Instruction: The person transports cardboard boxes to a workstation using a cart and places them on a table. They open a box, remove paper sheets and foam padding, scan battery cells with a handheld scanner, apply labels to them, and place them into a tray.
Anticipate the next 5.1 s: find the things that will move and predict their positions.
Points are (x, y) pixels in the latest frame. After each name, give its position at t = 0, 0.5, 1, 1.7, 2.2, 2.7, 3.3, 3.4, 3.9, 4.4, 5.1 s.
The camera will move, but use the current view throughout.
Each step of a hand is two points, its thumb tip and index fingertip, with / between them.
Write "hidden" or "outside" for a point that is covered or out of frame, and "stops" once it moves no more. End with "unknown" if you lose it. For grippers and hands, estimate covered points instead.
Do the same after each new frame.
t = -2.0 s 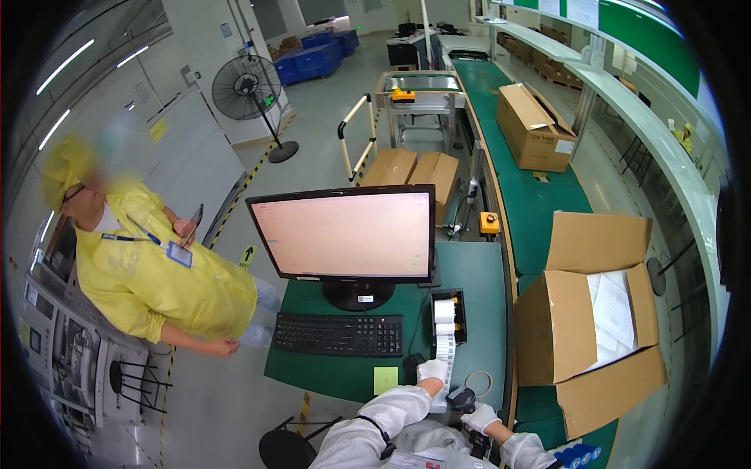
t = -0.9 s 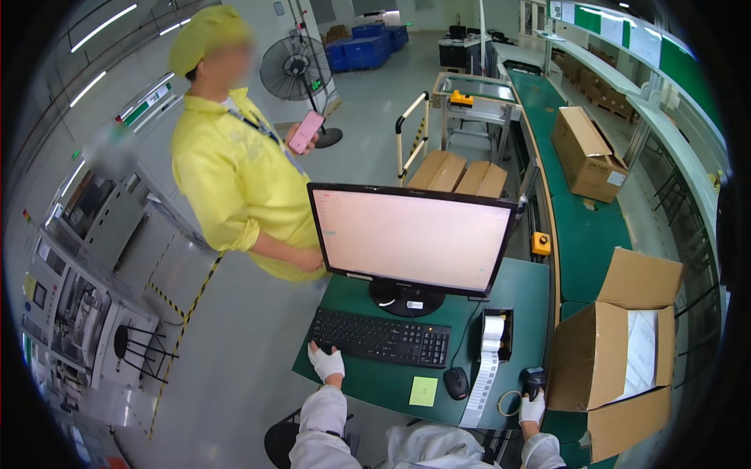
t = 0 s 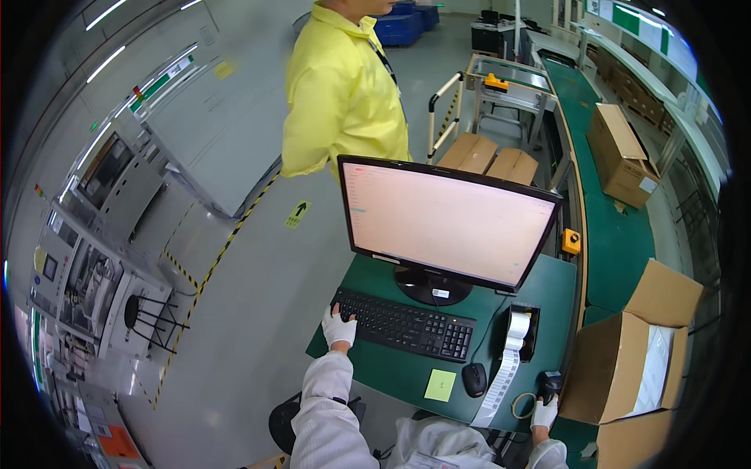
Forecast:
black handheld barcode scanner: (548, 385) (539, 402) outside outside hidden hidden hidden hidden hidden hidden outside
large open cardboard box: (628, 367) (628, 367) (641, 350) (626, 349) (635, 366) (641, 357) (648, 361) (651, 366) (651, 366) (646, 373) (652, 370)
paper sheets in plastic sleeves: (657, 368) (657, 368) (657, 368) (657, 368) (657, 368) (657, 368) (654, 358) (658, 364) (650, 361) (660, 386) outside
left hand: (352, 317)/(335, 305) (433, 287)/(435, 269) (624, 388)/(625, 379) (596, 353)/(583, 329) (592, 361)/(587, 339) (593, 432)/(619, 393) (597, 427)/(621, 395) (621, 405)/(630, 373) (625, 318)/(618, 319) (624, 320)/(619, 316) (605, 454)/(612, 445)
right hand: (541, 400)/(553, 391) (528, 416)/(538, 412) outside unknown

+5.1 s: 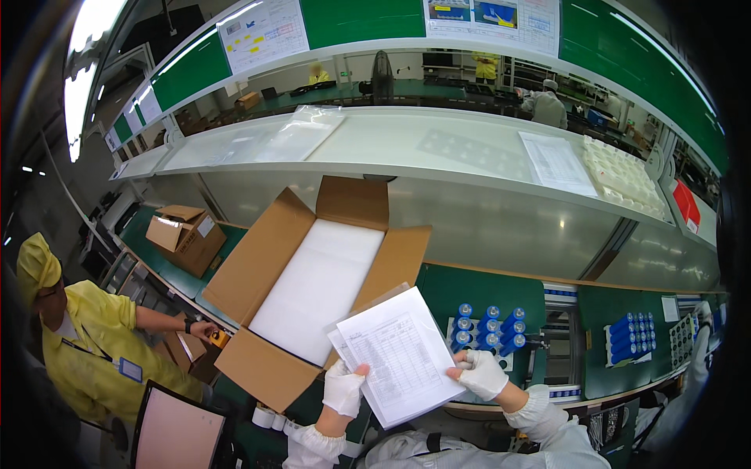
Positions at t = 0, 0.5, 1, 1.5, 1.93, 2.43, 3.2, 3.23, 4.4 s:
paper sheets in plastic sleeves: (397, 356) (412, 341) (463, 294) (562, 152) (547, 159) (557, 164) stops
white foam padding sheet: (317, 287) (317, 287) (317, 287) (317, 287) (322, 284) (316, 286) (265, 293) (265, 288) (419, 125)
left hand: (367, 365)/(366, 351) (364, 355)/(372, 345) (352, 316)/(368, 308) (290, 318)/(277, 310) (282, 308)/(261, 308) (273, 308)/(261, 307) (240, 398)/(254, 384) (247, 400)/(257, 384) (352, 320)/(338, 314)
right hand: (446, 372)/(446, 366) (480, 343)/(466, 344) (507, 323)/(500, 324) (594, 161)/(595, 154) (549, 177)/(552, 168) (545, 174)/(545, 177) (343, 394)/(340, 381) (347, 393)/(341, 376) (502, 131)/(513, 142)

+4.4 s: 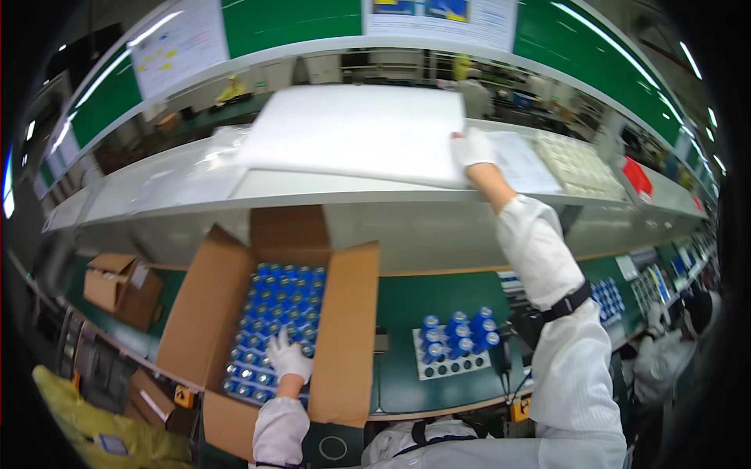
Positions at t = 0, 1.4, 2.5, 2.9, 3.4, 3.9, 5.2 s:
blue cylindrical battery cell: hidden (427, 380) (436, 365) (435, 366) (442, 365) stops
blue cylindrical battery cell: hidden hidden (293, 363) (282, 363) (415, 385) (468, 379) (462, 361)
left hand: (317, 354)/(300, 350) (397, 384)/(405, 384) (305, 370)/(292, 360) (255, 362)/(250, 354) (373, 363)/(394, 362) (430, 385)/(428, 378) (270, 368)/(260, 363)
right hand: (451, 133)/(462, 142) (429, 395)/(431, 370) (426, 373)/(441, 365) (425, 375)/(440, 363) (441, 413)/(451, 375) (465, 388)/(475, 372) (453, 371)/(467, 358)

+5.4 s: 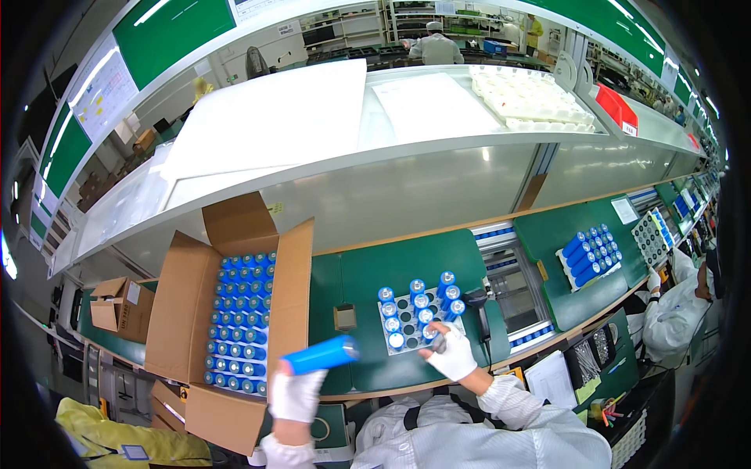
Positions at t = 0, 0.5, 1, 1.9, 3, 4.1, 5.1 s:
black handheld barcode scanner: (476, 300) (476, 300) (476, 300) (479, 303) (454, 331) (468, 358) (454, 354)
blue cylindrical battery cell: (320, 355) (433, 356) (463, 334) (459, 323) stops
blue cylindrical battery cell: hidden hidden hidden (255, 351) (258, 364) (397, 285) (398, 291)
left hand: (278, 361)/(302, 353) (400, 355)/(421, 355) (382, 393)/(397, 385) (269, 371)/(259, 350) (219, 353)/(239, 346) (409, 290)/(397, 275) (408, 299)/(391, 283)
right hand: (422, 350)/(435, 322) (430, 367)/(438, 341) (455, 341)/(470, 327) (470, 337)/(482, 319) (452, 352)/(451, 341) (459, 376)/(465, 360) (451, 370)/(456, 361)

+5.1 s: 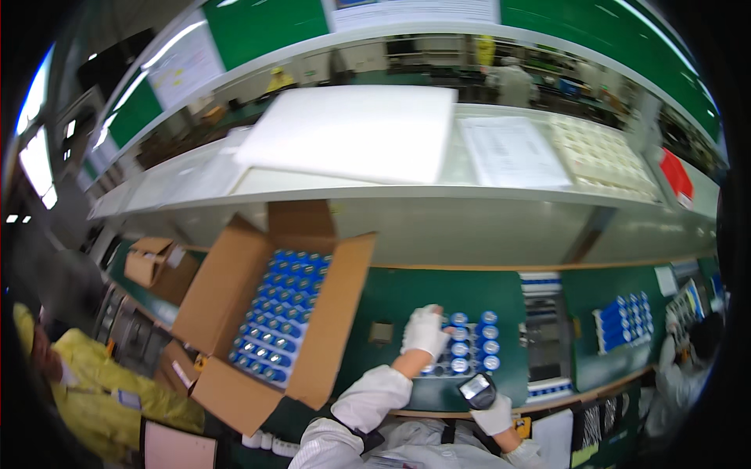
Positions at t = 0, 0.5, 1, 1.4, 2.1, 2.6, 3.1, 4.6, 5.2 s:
black handheld barcode scanner: (478, 390) (455, 385) (448, 394) (447, 385) (445, 398) (462, 392) (473, 390) (442, 385) (417, 397)
blue cylindrical battery cell: hidden (287, 329) (270, 320) (332, 318) (409, 338) (438, 343) (440, 335) stops
blue cylindrical battery cell: hidden hidden hidden hidden hidden hidden hidden (272, 340) (372, 336)
left hand: (450, 329)/(439, 310) (294, 331)/(280, 316) (258, 308)/(260, 305) (308, 290)/(330, 299) (398, 308)/(416, 319) (443, 333)/(435, 315) (443, 346)/(438, 329) (269, 337)/(261, 329) (366, 304)/(375, 313)
right hand: (470, 406)/(477, 398) (451, 399)/(456, 394) (443, 412)/(448, 399) (443, 405)/(445, 392) (436, 415)/(442, 402) (455, 412)/(460, 398) (463, 410)/(469, 399) (435, 404)/(441, 393) (419, 411)/(424, 395)

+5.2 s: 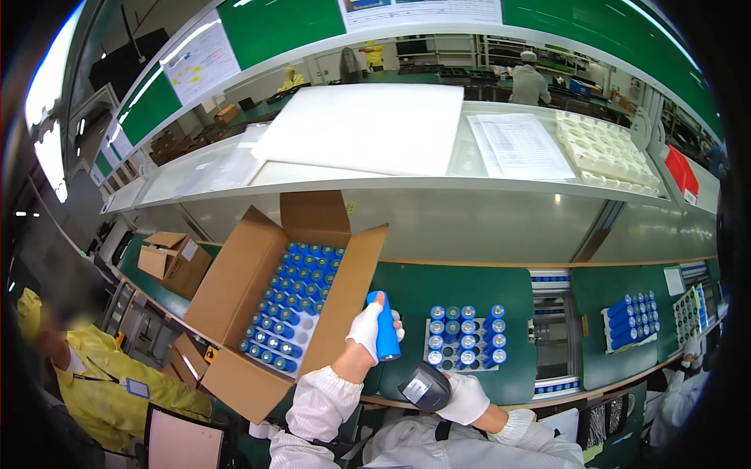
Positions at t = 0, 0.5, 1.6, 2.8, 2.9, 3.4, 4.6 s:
black handheld barcode scanner: (425, 387) (489, 377) (490, 379) (459, 369) (458, 368) (429, 378) (475, 389)
blue cylindrical battery cell: (383, 326) (447, 347) stops
blue cylindrical battery cell: hidden hidden hidden (277, 343) (270, 340) (347, 336) (439, 363)
left hand: (378, 295)/(386, 305) (458, 354)/(451, 337) (454, 353)/(444, 341) (276, 338)/(271, 332) (255, 335)/(259, 327) (321, 307)/(347, 315) (448, 357)/(437, 339)
right hand: (426, 401)/(432, 385) (478, 395)/(484, 385) (479, 394)/(485, 388) (450, 383)/(455, 376) (449, 383)/(453, 375) (425, 402)/(424, 380) (464, 406)/(470, 395)

